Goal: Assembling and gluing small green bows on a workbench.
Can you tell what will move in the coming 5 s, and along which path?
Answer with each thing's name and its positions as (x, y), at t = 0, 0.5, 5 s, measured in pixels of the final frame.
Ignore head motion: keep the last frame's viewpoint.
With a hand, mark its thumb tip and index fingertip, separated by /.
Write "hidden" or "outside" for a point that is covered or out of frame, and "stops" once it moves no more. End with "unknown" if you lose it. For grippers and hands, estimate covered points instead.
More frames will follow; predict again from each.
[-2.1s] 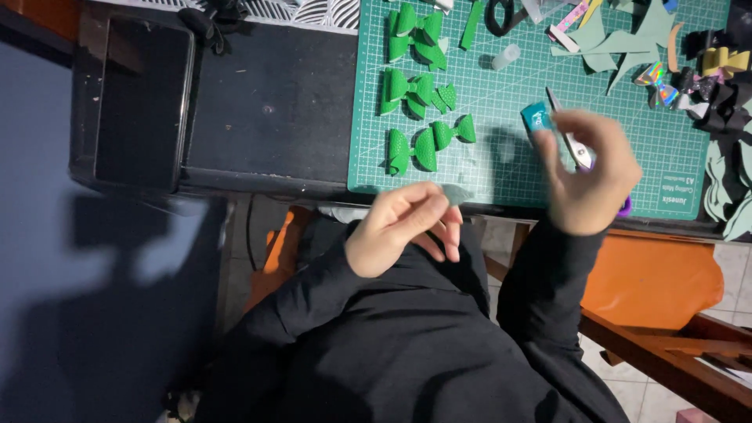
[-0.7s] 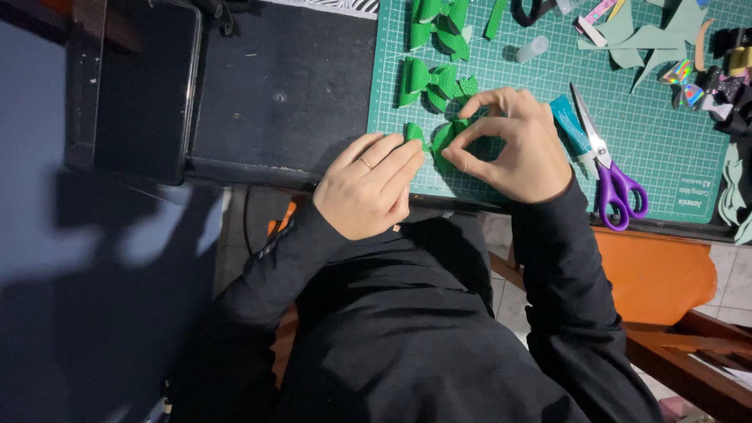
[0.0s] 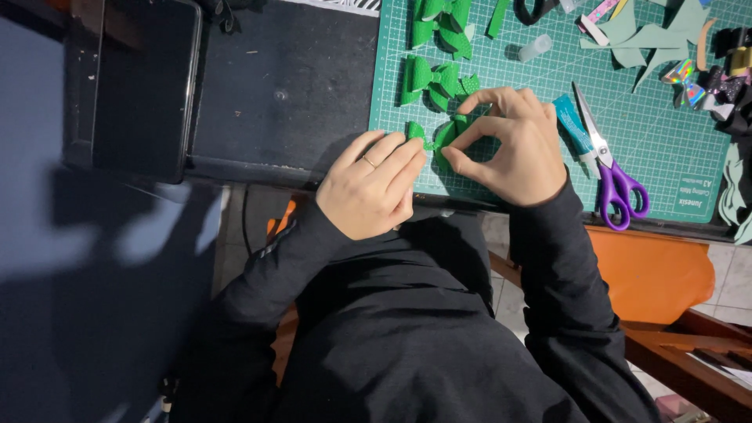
left hand: (406, 184)/(421, 151) (417, 188)/(435, 143) (407, 193)/(431, 145)
right hand: (447, 159)/(462, 152) (447, 158)/(462, 153) outside

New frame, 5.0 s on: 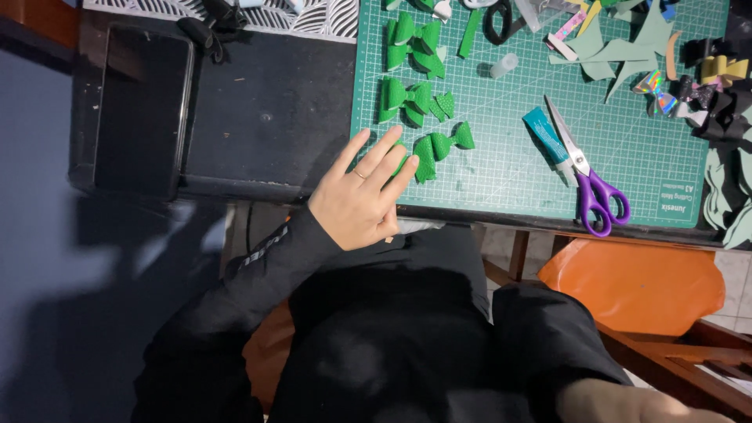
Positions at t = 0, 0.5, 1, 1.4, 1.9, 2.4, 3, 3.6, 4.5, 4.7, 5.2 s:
left hand: (390, 204)/(411, 158) (389, 204)/(412, 158) (400, 210)/(415, 158) (397, 218)/(408, 173) (407, 220)/(410, 169) (395, 215)/(401, 166) (397, 215)/(400, 165) (400, 215)/(404, 164) stops
right hand: outside (655, 393)/(663, 407) (588, 322)/(624, 304) (435, 190)/(438, 164) (433, 192)/(431, 168) (422, 183)/(423, 162) (426, 184)/(423, 162) (426, 183)/(425, 163) (539, 162)/(554, 148) (540, 150)/(552, 147) (567, 134)/(589, 126)

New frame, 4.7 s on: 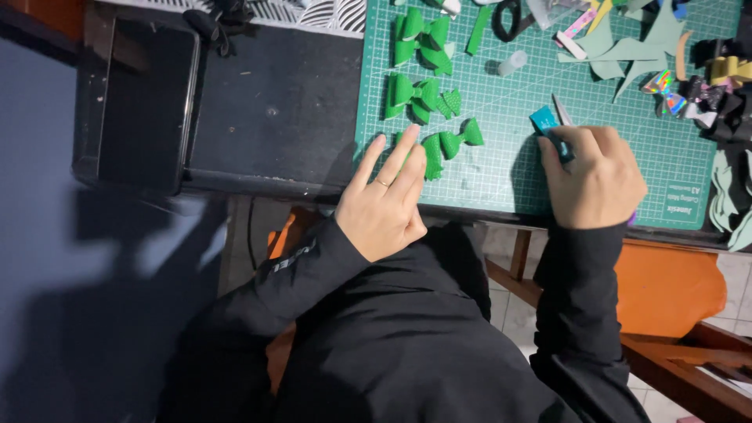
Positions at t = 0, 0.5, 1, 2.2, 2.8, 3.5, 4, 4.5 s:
teal glue tube: (550, 130) (565, 127) (580, 116) (602, 110) (601, 114) (598, 109) (615, 117) (624, 128)
left hand: (412, 204)/(416, 163) (411, 206)/(416, 159) (409, 205)/(414, 158) (408, 202)/(417, 157) (407, 202)/(417, 155) (407, 199)/(416, 154) (407, 200)/(416, 155) (414, 204)/(415, 144)
right hand: (547, 146)/(558, 143) (573, 129)/(596, 121) (629, 116)/(619, 110) (640, 115)/(637, 94) (638, 115)/(639, 96) (633, 110)/(633, 98) (642, 120)/(640, 102) (652, 133)/(646, 116)

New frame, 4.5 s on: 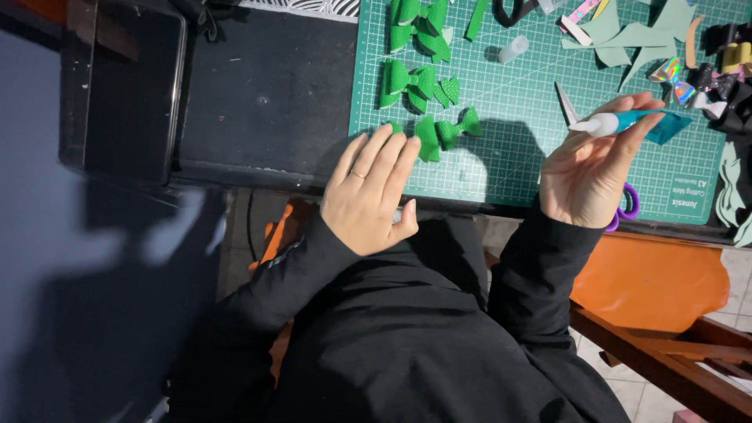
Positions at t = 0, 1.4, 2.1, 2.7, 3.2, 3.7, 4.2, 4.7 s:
teal glue tube: (627, 122) (583, 137) (496, 124) (453, 127) stops
left hand: (411, 201)/(412, 139) (457, 221)/(417, 152) (455, 217)/(419, 152) stops
right hand: (656, 128)/(650, 111) (607, 139)/(604, 121) (521, 116)/(510, 107) (468, 122)/(474, 121) (460, 120)/(468, 121) (462, 120)/(469, 122) stops

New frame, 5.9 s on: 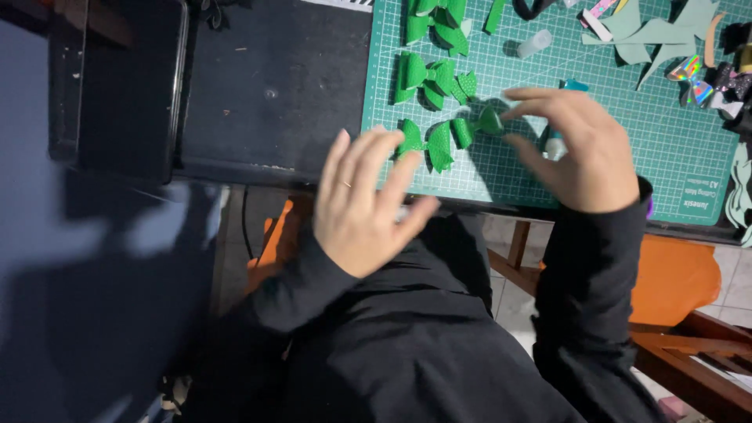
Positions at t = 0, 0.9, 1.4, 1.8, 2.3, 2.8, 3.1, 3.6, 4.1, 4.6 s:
small green bow: (477, 126) (430, 144) (427, 147) (426, 146) (425, 144) stops
left hand: (434, 203)/(412, 150) (415, 164)/(410, 138) (411, 166)/(411, 150) (412, 164)/(415, 149) (410, 161)/(415, 147) (406, 163)/(414, 141) (408, 175)/(415, 144) (400, 191)/(416, 148) (395, 193)/(418, 144) (400, 198)/(419, 145)
right hand: (511, 137)/(513, 114) (449, 165)/(452, 144) (447, 169)/(445, 151) (451, 171)/(443, 150) (447, 168)/(442, 150) (442, 162)/(439, 144) (444, 163)/(435, 147) (453, 179)/(430, 151) (441, 195)/(430, 143) (438, 221)/(432, 144)

